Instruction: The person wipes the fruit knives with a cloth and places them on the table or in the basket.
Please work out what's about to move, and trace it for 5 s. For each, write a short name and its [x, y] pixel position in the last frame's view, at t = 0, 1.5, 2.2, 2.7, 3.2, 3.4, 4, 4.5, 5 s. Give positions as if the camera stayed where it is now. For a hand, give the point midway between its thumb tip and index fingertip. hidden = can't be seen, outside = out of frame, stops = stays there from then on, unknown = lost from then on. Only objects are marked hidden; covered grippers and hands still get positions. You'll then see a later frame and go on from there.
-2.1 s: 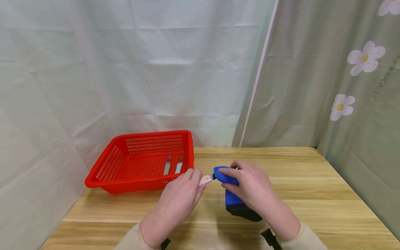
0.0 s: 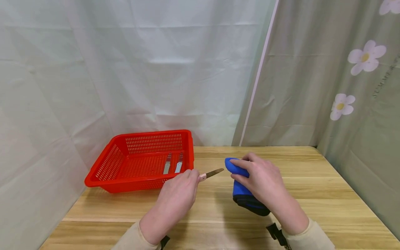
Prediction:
blue and black cloth: [244, 188] [233, 198] [237, 195] [240, 192] [244, 189] [246, 188] [233, 195] [232, 196] [236, 194]
right hand: [225, 170] [210, 183] [215, 179] [220, 175] [225, 171] [226, 170] [212, 179] [210, 181] [214, 178]

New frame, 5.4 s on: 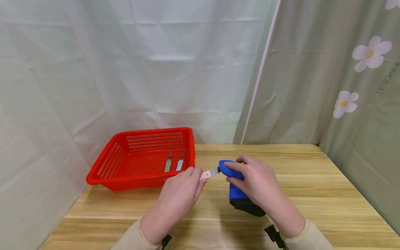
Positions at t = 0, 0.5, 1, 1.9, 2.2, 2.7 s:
pink-handled fruit knife: [208, 174] [208, 174] [208, 173] [198, 170] [190, 166] [176, 154]
blue and black cloth: [240, 190] [244, 188] [249, 187] [246, 186] [241, 186] [232, 183]
left hand: [197, 182] [197, 182] [196, 181] [184, 177] [175, 175] [162, 166]
right hand: [219, 173] [224, 170] [229, 169] [225, 169] [220, 171] [211, 170]

